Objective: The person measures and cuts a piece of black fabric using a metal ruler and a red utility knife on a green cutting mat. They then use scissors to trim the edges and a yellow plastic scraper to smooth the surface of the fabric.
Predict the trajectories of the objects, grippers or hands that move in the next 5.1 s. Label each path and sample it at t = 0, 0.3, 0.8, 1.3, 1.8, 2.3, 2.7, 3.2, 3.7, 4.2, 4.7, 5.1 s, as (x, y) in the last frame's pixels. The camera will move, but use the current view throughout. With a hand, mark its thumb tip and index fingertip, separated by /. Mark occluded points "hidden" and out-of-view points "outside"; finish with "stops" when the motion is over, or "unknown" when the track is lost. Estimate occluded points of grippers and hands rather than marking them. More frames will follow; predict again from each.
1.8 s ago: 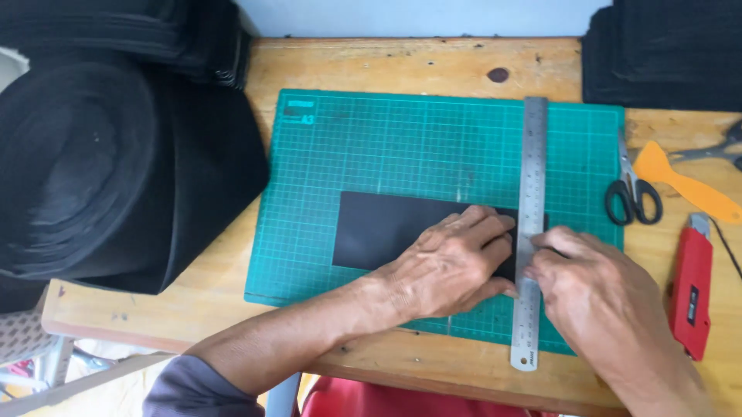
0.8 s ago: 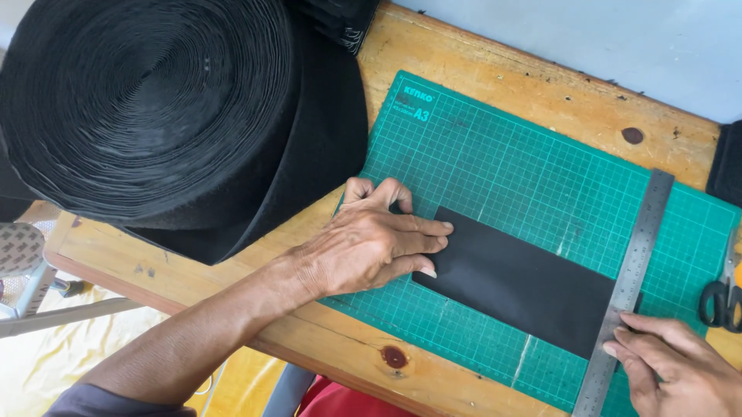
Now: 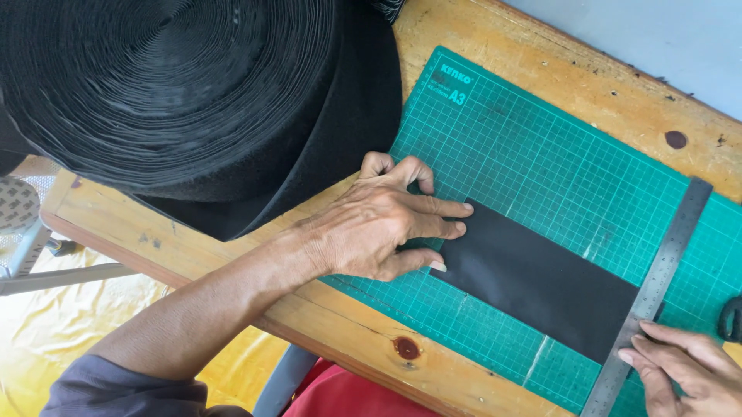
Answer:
metal ruler: (647, 303) (647, 302) (645, 301) (646, 300) (647, 300) (647, 301) (646, 304) (648, 303) (650, 308) (666, 317) stops
left hand: (445, 266)/(464, 230) (444, 246)/(461, 234) (441, 274)/(457, 230) (445, 272)/(459, 229) (445, 266)/(460, 229) (447, 265)/(459, 230) (448, 263)/(459, 230) (448, 264)/(460, 230) (442, 285)/(451, 247) (440, 280)/(464, 245) (444, 265)/(469, 232) (452, 262)/(479, 231)
right hand: (633, 342)/(637, 331) (633, 345)/(638, 332) (627, 345)/(632, 332) (640, 347)/(631, 332) (642, 351)/(632, 333) (633, 348)/(633, 319) (629, 358)/(637, 321) (628, 361)/(647, 312) (604, 362)/(645, 320) (619, 366)/(660, 332) (620, 359)/(657, 327) (616, 361)/(659, 330)

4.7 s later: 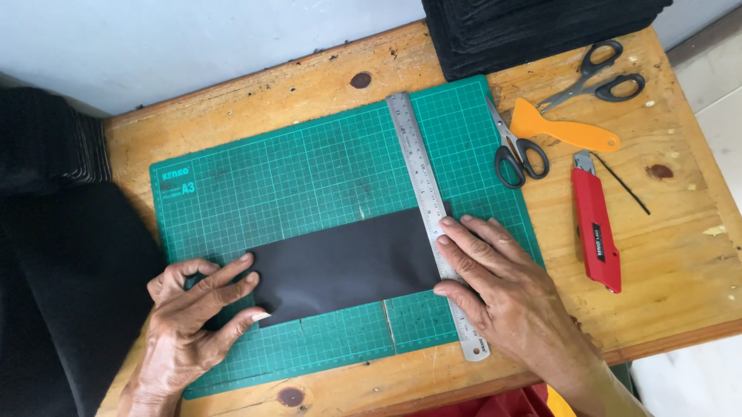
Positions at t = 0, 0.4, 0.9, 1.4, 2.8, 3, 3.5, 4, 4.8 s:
black rectangular fabric piece: (351, 268) (349, 264) (323, 266) stops
left hand: (260, 314)/(254, 277) (259, 309)/(255, 273) (427, 281)/(423, 250) (443, 262)/(442, 230) (452, 277)/(442, 224) (452, 276)/(444, 223) (451, 277)/(442, 225) (452, 279)/(444, 225) (453, 285)/(442, 222)
right hand: (433, 287)/(437, 242) (435, 290)/(440, 243) (431, 291)/(440, 243) (455, 297)/(456, 242) (450, 358)/(467, 339) (453, 358)/(467, 339) (450, 361)/(465, 338) stops

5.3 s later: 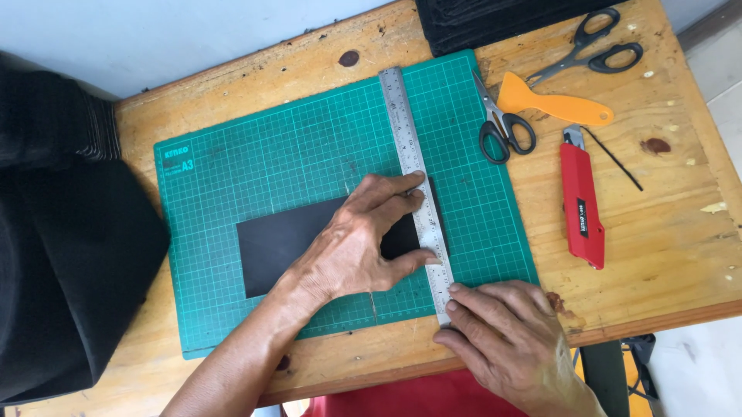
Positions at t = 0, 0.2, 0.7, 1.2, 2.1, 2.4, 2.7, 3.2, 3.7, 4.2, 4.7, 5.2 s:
red utility knife: (581, 199) (581, 199) (581, 199) (581, 199) (581, 199) (581, 199) (581, 199) (579, 196) (628, 263) (487, 242) (471, 240) (460, 256)
right hand: (431, 331)/(446, 310) (431, 330)/(446, 309) (432, 327)/(447, 311) (432, 333)/(446, 308) (439, 333)/(454, 321) (440, 335)/(456, 324) (488, 308)/(499, 283) (618, 234)/(561, 212) (581, 246)/(609, 214) (456, 222)/(455, 197) (443, 225)/(440, 200) (435, 237)/(430, 210)

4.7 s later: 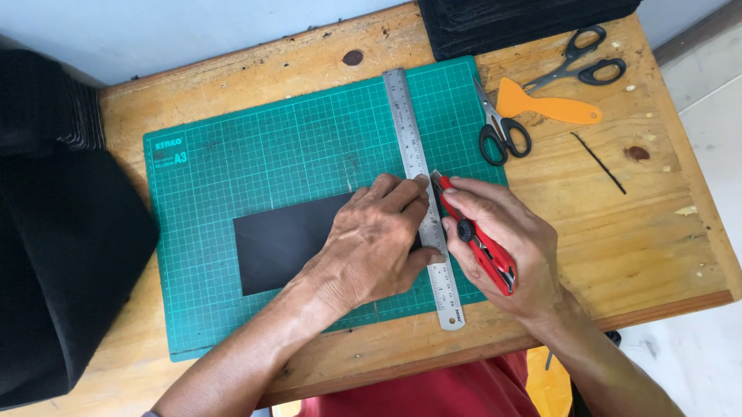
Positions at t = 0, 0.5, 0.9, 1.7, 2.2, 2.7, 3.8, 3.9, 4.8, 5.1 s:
red utility knife: (474, 234) (462, 250) (464, 261) (489, 349) (478, 236) (456, 243) (500, 350) (502, 336) (530, 249) (547, 241)
right hand: (447, 220)/(444, 195) (438, 231)/(435, 204) (440, 245)/(437, 219) (464, 311)/(455, 292) (451, 219)/(453, 191) (435, 231)/(432, 202) (471, 318)/(467, 292) (468, 302)/(471, 277) (521, 237)/(514, 208) (569, 264)/(521, 216)

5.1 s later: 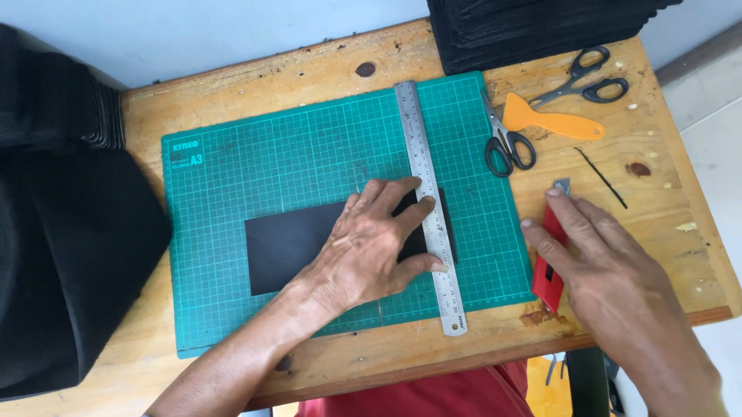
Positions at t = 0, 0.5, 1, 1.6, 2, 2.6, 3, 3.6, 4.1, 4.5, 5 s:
black rectangular fabric piece: (319, 242) (308, 248) (328, 256) (316, 243) (320, 242) (335, 248) (333, 255) (318, 244) (294, 239) (303, 232) (303, 233)
metal ruler: (430, 208) (461, 177) (473, 182) stops
black-handled scissors with shiny blades: (502, 137) (502, 137) (502, 137) (502, 137) (502, 137) (502, 137) (502, 137) (499, 138) (517, 148) (576, 210) (544, 135)
thin black fabric strip: (602, 177) (602, 177) (602, 177) (602, 177) (602, 177) (602, 177) (602, 177) (619, 223) (636, 269) (652, 313) (614, 270)
thin black fabric strip: (450, 226) (450, 226) (416, 216) (404, 183) (501, 179) (677, 173) (689, 344) hidden hidden hidden hidden
left hand: (442, 268)/(432, 202) (421, 274)/(405, 192) (376, 192)/(378, 203) (360, 170)/(355, 182) (361, 165)/(341, 183) (377, 178)/(373, 183) (395, 207)/(356, 187) (374, 187)/(350, 157) (358, 175)/(347, 136) (358, 161)/(342, 135) (357, 166)/(345, 133)
right hand: (574, 272)/(529, 224) (455, 239)/(448, 213) (402, 179)/(397, 170) (418, 148)/(413, 155) (480, 144)/(466, 134) (697, 171)/(678, 168) (639, 214)/(621, 180) (508, 152)/(534, 153) (525, 177)/(554, 160) (565, 237)/(607, 237) (539, 166)/(582, 163)

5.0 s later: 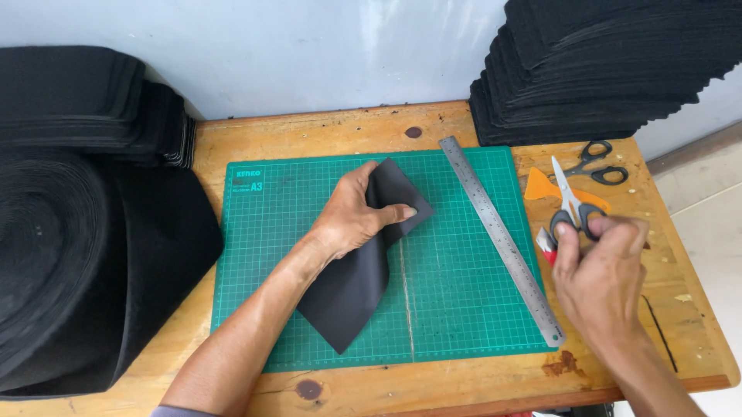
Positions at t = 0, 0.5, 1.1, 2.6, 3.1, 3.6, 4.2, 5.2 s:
black rectangular fabric piece: (363, 262) (350, 252) (318, 228) (333, 238) (336, 240) (339, 242) (344, 245) (347, 238)
black-handled scissors with shiny blades: (572, 204) (526, 147) (438, 213) (423, 224) (422, 223) (422, 222) (421, 221) (427, 220)
left hand: (413, 211)/(403, 182) (402, 200)/(392, 174) (369, 173)/(352, 161) (383, 190)/(376, 167) (386, 194)/(379, 172) (389, 198)/(384, 177) (401, 206)/(394, 185) (390, 191)/(389, 187)
right hand: (563, 229)/(600, 231) (531, 164)/(552, 154) (447, 230)/(456, 216) (421, 245)/(431, 260) (424, 240)/(433, 259) (421, 244)/(436, 259) (417, 240)/(436, 259) (426, 242)/(442, 260)

